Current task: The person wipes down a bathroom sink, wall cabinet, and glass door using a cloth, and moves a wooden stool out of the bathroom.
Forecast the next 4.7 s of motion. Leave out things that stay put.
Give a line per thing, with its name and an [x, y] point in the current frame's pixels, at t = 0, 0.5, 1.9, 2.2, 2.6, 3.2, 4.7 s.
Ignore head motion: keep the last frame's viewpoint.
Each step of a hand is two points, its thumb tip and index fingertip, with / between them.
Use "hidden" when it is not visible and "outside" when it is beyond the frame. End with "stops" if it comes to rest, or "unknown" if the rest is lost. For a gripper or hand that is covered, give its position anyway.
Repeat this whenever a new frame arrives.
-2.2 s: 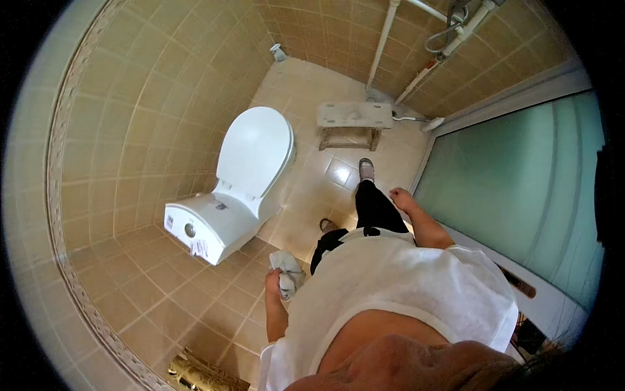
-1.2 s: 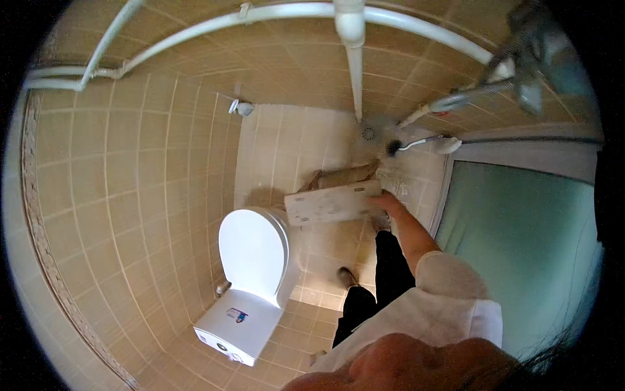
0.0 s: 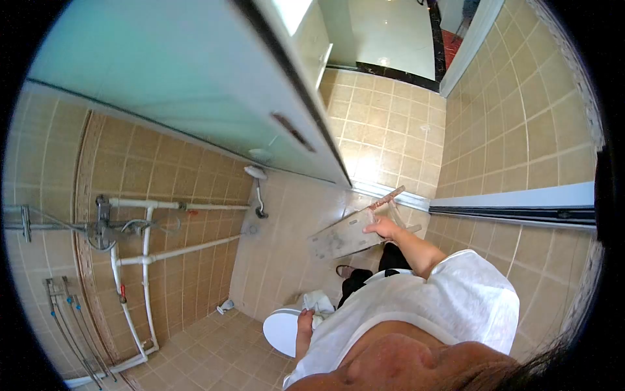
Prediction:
small wooden stool: [353, 232] [403, 151] [387, 22] stops
white cleaning cloth: [315, 304] [315, 283] [383, 185] [374, 185] [371, 151] [367, 154] [344, 82]
left hand: [315, 311]/[314, 311] [312, 288]/[312, 289] [375, 178]/[370, 189] [370, 180]/[362, 187] [366, 148]/[366, 154] [358, 151]/[358, 156] [339, 77]/[336, 82]
right hand: [364, 231]/[365, 225] [395, 172]/[396, 169] [404, 87]/[403, 88] [435, 112]/[435, 113] [440, 88]/[438, 91] [451, 90]/[449, 90] [430, 46]/[428, 45]

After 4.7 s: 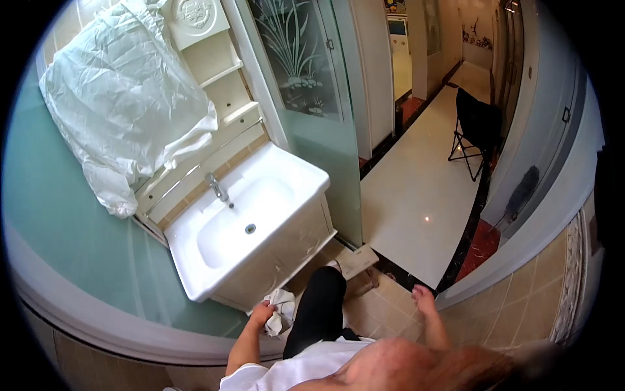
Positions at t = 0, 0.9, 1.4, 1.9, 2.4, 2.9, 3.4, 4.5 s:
white cleaning cloth: [279, 311] [260, 90] outside outside outside outside outside outside
left hand: [274, 306]/[274, 306] [248, 89]/[251, 85] outside unknown
right hand: [413, 291]/[415, 286] outside outside outside outside outside outside outside

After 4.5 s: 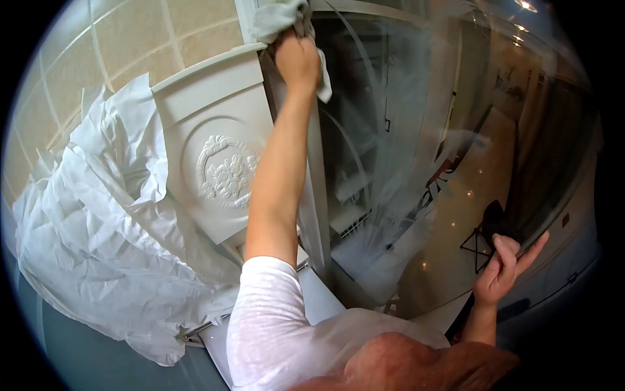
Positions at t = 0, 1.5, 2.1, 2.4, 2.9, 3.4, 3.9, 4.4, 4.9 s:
white cleaning cloth: [288, 24] [293, 63] [296, 128] [305, 169] [310, 207] [326, 248] [301, 295] [309, 290] [321, 210]
left hand: [304, 39]/[300, 34] [282, 49]/[280, 55] [297, 126]/[295, 138] [302, 165]/[304, 175] [310, 205]/[311, 212] [319, 251]/[320, 232] [283, 267]/[303, 255] [306, 269]/[315, 256] [309, 194]/[313, 182]
right hand: [504, 252]/[501, 236] [501, 252]/[497, 247] [502, 254]/[498, 249] [500, 252]/[496, 250] [501, 252]/[497, 243] [498, 253]/[492, 244] [494, 252]/[491, 244] [496, 252]/[491, 239] [496, 260]/[489, 249]

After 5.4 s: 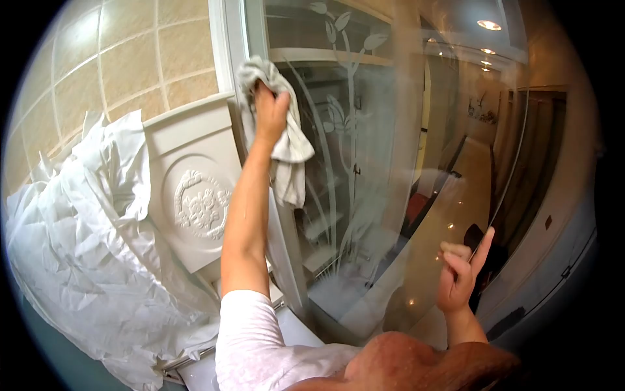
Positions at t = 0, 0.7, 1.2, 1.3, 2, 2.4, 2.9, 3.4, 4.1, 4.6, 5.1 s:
white cleaning cloth: [280, 127] outside [486, 79] [469, 83] [327, 93] [350, 93] [346, 80] [438, 116] [352, 113] [278, 101] [364, 132]
left hand: [286, 95]/[270, 73] outside unknown
right hand: [447, 260]/[445, 258] [441, 264]/[434, 262] [445, 279]/[476, 243] [446, 279]/[476, 243] [439, 267]/[460, 239] [453, 362]/[436, 360] [471, 357]/[465, 349] [506, 264]/[513, 198] [495, 263]/[498, 205] [490, 264]/[495, 207] [491, 261]/[493, 204]

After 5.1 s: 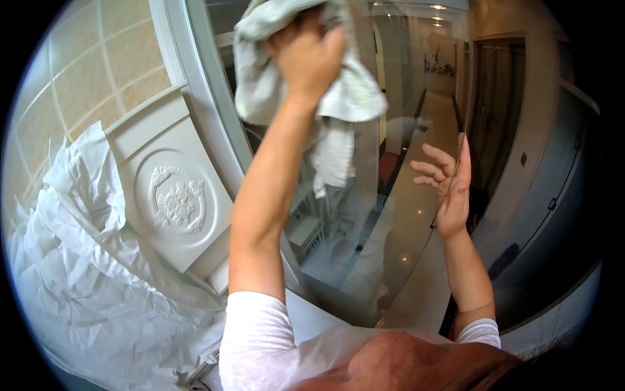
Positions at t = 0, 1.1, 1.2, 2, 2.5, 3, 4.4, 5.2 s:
white cleaning cloth: [317, 88] [256, 129] [274, 126] [295, 131] [246, 137] [311, 145] [373, 174] [287, 204]
left hand: [340, 36]/[321, 10] [251, 95]/[239, 83] [278, 93]/[261, 76] [320, 133]/[315, 110] [240, 105]/[232, 94] [327, 123]/[305, 98] [400, 199]/[401, 159] [297, 190]/[289, 182]

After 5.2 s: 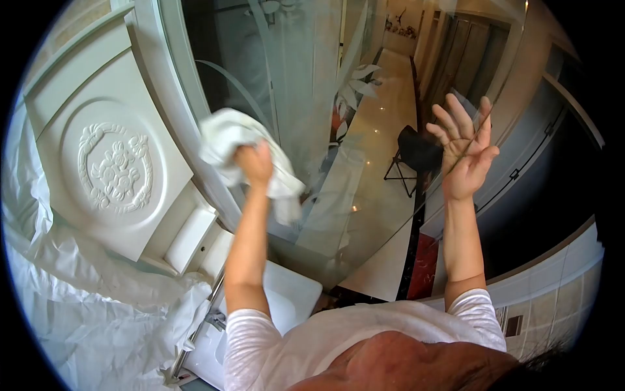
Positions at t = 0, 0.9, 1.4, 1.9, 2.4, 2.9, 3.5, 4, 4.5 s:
white cleaning cloth: [251, 156] [217, 128] [322, 195] [321, 83] [440, 109] outside outside [459, 108] [383, 203]
left hand: [264, 138]/[253, 130] [212, 100]/[200, 86] [350, 192]/[347, 176] [350, 58]/[336, 37] [459, 145]/[476, 112] unknown
right hand: [502, 150]/[482, 99] [499, 150]/[483, 98] [498, 152]/[484, 99] [475, 288]/[518, 285] [543, 286]/[561, 231] [418, 179]/[461, 132] [419, 178]/[460, 137] [498, 179]/[487, 147] [491, 179]/[488, 142]

